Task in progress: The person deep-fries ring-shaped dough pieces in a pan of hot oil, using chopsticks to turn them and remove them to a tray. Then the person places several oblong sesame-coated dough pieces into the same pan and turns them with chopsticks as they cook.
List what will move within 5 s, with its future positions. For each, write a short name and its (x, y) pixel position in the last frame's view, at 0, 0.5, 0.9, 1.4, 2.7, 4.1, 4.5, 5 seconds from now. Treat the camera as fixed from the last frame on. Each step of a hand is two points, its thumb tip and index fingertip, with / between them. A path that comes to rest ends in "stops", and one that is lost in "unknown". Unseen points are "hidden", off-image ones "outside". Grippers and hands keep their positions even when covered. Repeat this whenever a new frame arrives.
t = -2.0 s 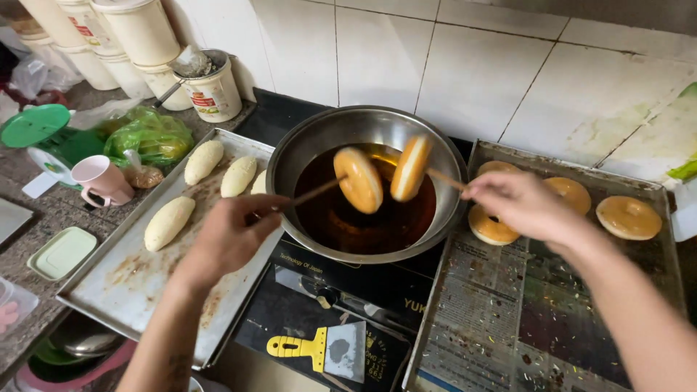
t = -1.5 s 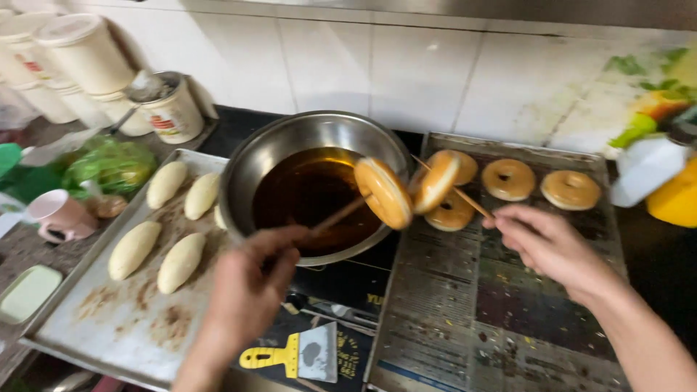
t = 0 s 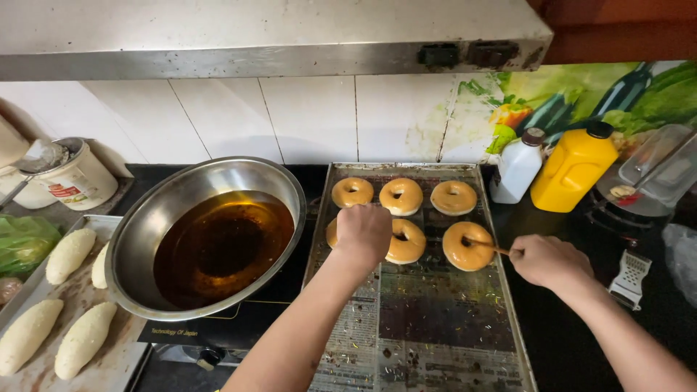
wooden chopstick: (396, 235) (397, 235) (400, 234) (388, 249) (325, 380) outside outside outside
wooden chopstick: (495, 248) (493, 240) (494, 238) (486, 253) (331, 380) outside outside outside
left hand: (366, 235)/(373, 245) (370, 230)/(375, 240) (372, 231)/(379, 241) (349, 293)/(362, 286) outside outside outside outside
right hand: (514, 251)/(513, 267) (518, 237)/(518, 252) (527, 237)/(526, 254) (527, 282)/(510, 269) outside outside outside outside

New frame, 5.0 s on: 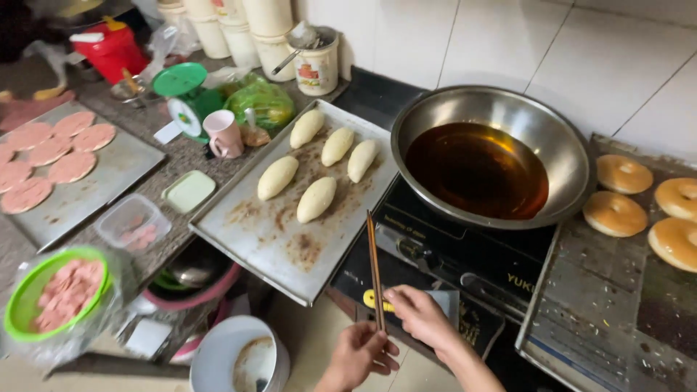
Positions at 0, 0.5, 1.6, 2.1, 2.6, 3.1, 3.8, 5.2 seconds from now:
wooden chopstick: (374, 270) (398, 219) (392, 212) stops
wooden chopstick: (378, 270) (402, 219) (396, 212) stops
yellow-handled scraper: (419, 304) (419, 304) (414, 312) (291, 295) (196, 185) (226, 159) (246, 162) (254, 162)
left hand: (384, 331)/(384, 337) (402, 257)/(406, 263) (393, 323)/(405, 288) (278, 320)/(270, 309) (174, 199)/(172, 182) (203, 149)/(211, 148) (226, 151)/(233, 149) (237, 151)/(243, 152)
right hand: (389, 291)/(379, 301) (443, 327)/(430, 331) (467, 347)/(462, 342) (389, 321)/(383, 335) (300, 182)/(298, 188) (290, 165)/(303, 174) (270, 166)/(300, 173) (269, 160)/(295, 167)

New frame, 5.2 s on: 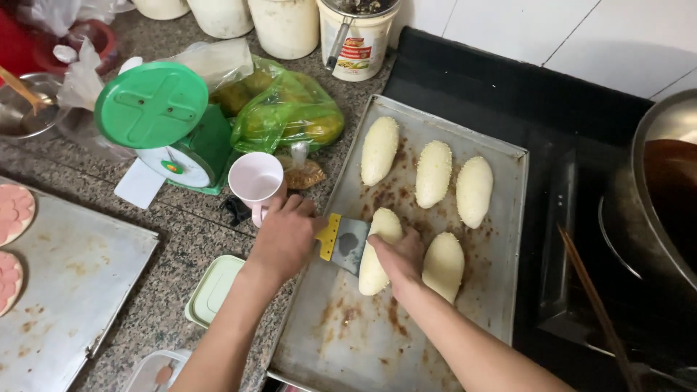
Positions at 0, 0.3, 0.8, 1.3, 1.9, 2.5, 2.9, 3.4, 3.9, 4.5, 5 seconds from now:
yellow-handled scraper: (335, 240) (337, 239) (389, 237) (403, 279) (396, 283) (382, 276) (364, 271) (383, 269) (392, 266) (402, 263) (404, 263)
oblong sesame dough piece: (379, 252) (396, 250) (671, 219) outside outside outside stops
left hand: (312, 235)/(321, 231) (306, 241)/(313, 230) (339, 250)/(368, 214) (360, 294)/(379, 261) (355, 304)/(365, 270) (341, 293)/(359, 266) (334, 288)/(342, 262) (354, 261)/(362, 260) (371, 255)/(375, 255) (379, 255)/(382, 254) (381, 256)/(385, 256)
right hand: (370, 240)/(399, 233) (385, 238)/(416, 224) outside outside outside outside outside (448, 240)/(463, 239) (421, 258)/(470, 254) (437, 260)/(474, 260) (438, 266)/(471, 260)

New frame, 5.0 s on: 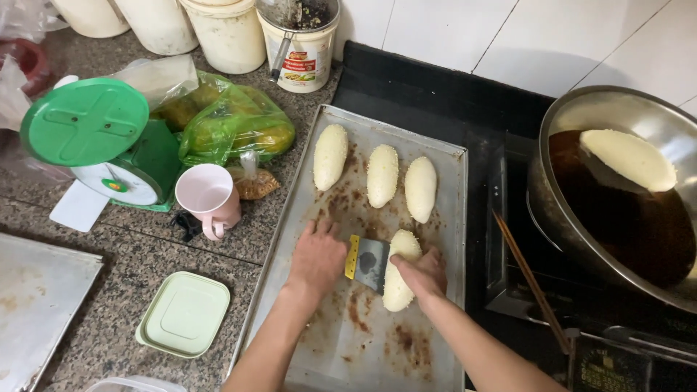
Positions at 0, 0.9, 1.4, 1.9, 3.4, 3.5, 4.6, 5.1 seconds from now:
yellow-handled scraper: (358, 259) (360, 256) (379, 264) (364, 283) (346, 246) (330, 214) (294, 146) (300, 143)
oblong sesame dough piece: (401, 270) (419, 264) (637, 188) (644, 217) (663, 224) stops
left hand: (336, 255)/(341, 254) (339, 272)/(347, 241) (340, 281)/(356, 246) (323, 306)/(340, 265) (304, 279)/(322, 236) (285, 232)/(307, 192) (273, 131)/(274, 133) (278, 132)/(280, 135)
right hand: (392, 260)/(424, 252) (423, 253)/(439, 227) (666, 191)/outside (649, 209)/(675, 171) (665, 133)/(666, 156) (572, 135)/(560, 146) (319, 143)/(351, 139) (327, 145)/(358, 145)

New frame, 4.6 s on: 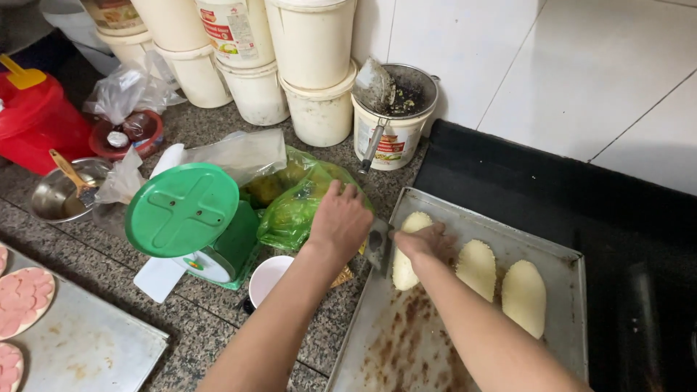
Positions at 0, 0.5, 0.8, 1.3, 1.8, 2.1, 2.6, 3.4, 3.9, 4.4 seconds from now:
yellow-handled scraper: (374, 243) (379, 239) (380, 236) (383, 236) (384, 237) (395, 249) (470, 305) (427, 341) (420, 345) (400, 324)
oblong sesame dough piece: (408, 250) (413, 252) (415, 253) (418, 253) (426, 254) (473, 268) outside outside outside outside
left hand: (353, 225)/(353, 226) (357, 224)/(358, 226) (359, 226)/(357, 227) (360, 230)/(360, 231) (358, 229)/(359, 230) (356, 259)/(379, 233) (416, 310)/(446, 280) (375, 346)/(405, 311) (370, 351)/(398, 314) (359, 335)/(379, 301)
right hand: (399, 235)/(434, 231) (406, 236)/(441, 236) (408, 236)/(441, 238) (411, 237)/(442, 238) (418, 238)/(447, 233) (472, 253)/(488, 225) outside outside outside outside

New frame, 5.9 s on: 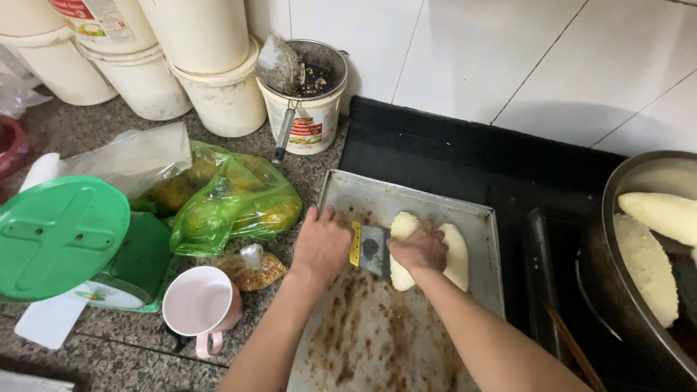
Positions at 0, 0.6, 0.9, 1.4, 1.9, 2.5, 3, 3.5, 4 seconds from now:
yellow-handled scraper: (363, 246) (367, 244) (371, 247) (369, 250) (506, 288) (447, 336) (447, 357) (430, 351) (419, 332)
oblong sesame dough piece: (403, 250) (407, 251) (410, 253) (425, 256) outside outside outside outside outside
left hand: (340, 238)/(341, 242) (342, 241)/(345, 243) (340, 242)/(341, 246) (338, 249)/(350, 242) (446, 304)/(484, 261) (389, 341)/(428, 308) (396, 350)/(425, 320) (379, 351)/(407, 316) (372, 340)/(401, 305)
right hand: (392, 239)/(424, 230) (402, 240)/(429, 232) (403, 240)/(429, 232) (420, 248)/(453, 223) outside outside (686, 298)/outside outside outside

